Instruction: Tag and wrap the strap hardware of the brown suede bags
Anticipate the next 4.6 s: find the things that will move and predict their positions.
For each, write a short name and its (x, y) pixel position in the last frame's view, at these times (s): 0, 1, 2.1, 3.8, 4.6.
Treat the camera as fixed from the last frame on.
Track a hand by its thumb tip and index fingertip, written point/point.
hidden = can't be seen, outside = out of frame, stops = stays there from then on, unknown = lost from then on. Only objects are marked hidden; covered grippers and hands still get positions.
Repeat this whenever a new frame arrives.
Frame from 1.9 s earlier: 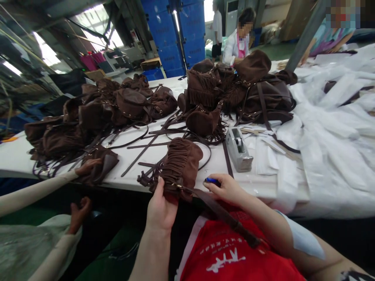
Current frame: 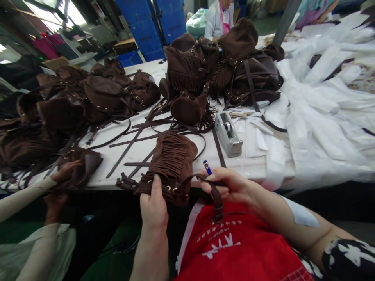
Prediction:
brown suede fringed bag: (171, 166) (181, 172) (173, 173) (172, 172) (176, 161)
blue lighter: (207, 168) (212, 149) (207, 166) (245, 131) (240, 134)
left hand: (157, 175)/(158, 172) (189, 195)/(175, 172) (197, 185)/(190, 179) (185, 181)/(177, 173) (165, 186)/(163, 171)
right hand: (209, 182)/(205, 187) (208, 155)/(202, 152) (200, 163)/(207, 176) (243, 133)/(240, 137) (199, 178)/(196, 178)

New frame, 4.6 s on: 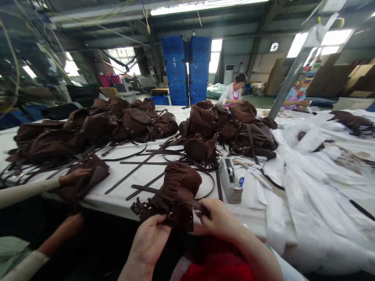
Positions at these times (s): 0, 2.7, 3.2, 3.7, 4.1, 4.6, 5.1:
brown suede fringed bag: (178, 194) (185, 167) stops
small translucent wrapping sleeve: hidden hidden hidden hidden hidden (268, 190) (260, 208)
right hand: (200, 216)/(197, 215) (267, 190)/(270, 190) (264, 193)/(260, 193) (257, 196)/(254, 196) (260, 194)/(257, 195) (274, 191)/(268, 191) (266, 206)/(257, 203)

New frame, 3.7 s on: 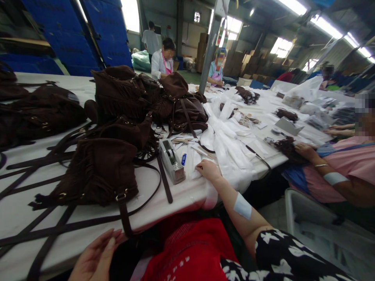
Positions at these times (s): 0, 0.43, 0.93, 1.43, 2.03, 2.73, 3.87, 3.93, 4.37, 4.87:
small translucent wrapping sleeve: hidden hidden (205, 159) (199, 180) (146, 240) (123, 264) hidden hidden hidden (111, 277)
right hand: (197, 168)/(196, 169) (200, 165)/(198, 166) (209, 159)/(205, 160) (203, 175)/(197, 175) (158, 240)/(155, 240) (123, 271)/(132, 260) unknown

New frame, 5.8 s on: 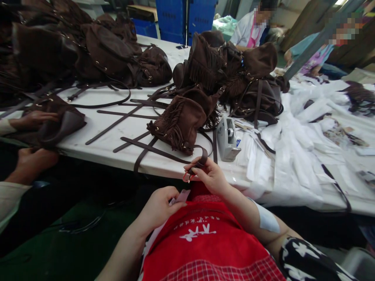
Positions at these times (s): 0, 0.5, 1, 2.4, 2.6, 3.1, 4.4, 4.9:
small translucent wrapping sleeve: (182, 197) (182, 199) (183, 196) (186, 195) (185, 197) (184, 191) (185, 200) (186, 167)
left hand: (186, 204)/(180, 209) (188, 200)/(188, 204) (185, 198)/(183, 202) (190, 199)/(190, 200) (190, 198)/(191, 195) (188, 191)/(189, 187) (191, 180)/(193, 187) (188, 158)/(188, 171)
right hand: (193, 170)/(193, 165) (190, 170)/(190, 166) (196, 170)/(194, 165) (189, 173)/(182, 178) (187, 177)/(181, 179) (187, 170)/(182, 173) (191, 164)/(189, 168) (192, 155)/(190, 152)

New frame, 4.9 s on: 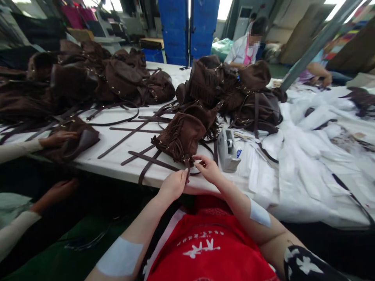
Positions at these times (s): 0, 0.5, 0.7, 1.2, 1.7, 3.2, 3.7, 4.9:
small translucent wrapping sleeve: (187, 178) (185, 176) (186, 170) (186, 178) (190, 176) (186, 180) (187, 181) hidden
right hand: (193, 166)/(191, 163) (189, 177)/(191, 180) (182, 186)/(188, 191) (186, 174)/(189, 185) (191, 184)/(190, 196) (191, 185)/(188, 188) (190, 181)/(194, 182) (211, 171)/(208, 174)

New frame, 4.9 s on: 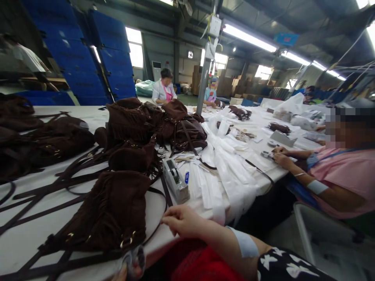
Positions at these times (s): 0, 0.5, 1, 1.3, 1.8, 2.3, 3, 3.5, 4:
brown suede fringed bag: hidden hidden hidden (113, 210) (110, 213) (105, 216) (101, 222) (98, 219) (95, 221)
small translucent wrapping sleeve: hidden hidden hidden (128, 267) (120, 268) (111, 272) (110, 278) outside outside
paper tag strip: hidden (205, 167) (204, 167) (192, 173) (146, 260) (122, 280) outside outside outside
right hand: (161, 221)/(161, 225) (212, 173)/(210, 172) (210, 174)/(211, 173) (198, 182)/(197, 186) (154, 259)/(156, 265) (121, 276)/outside outside outside outside

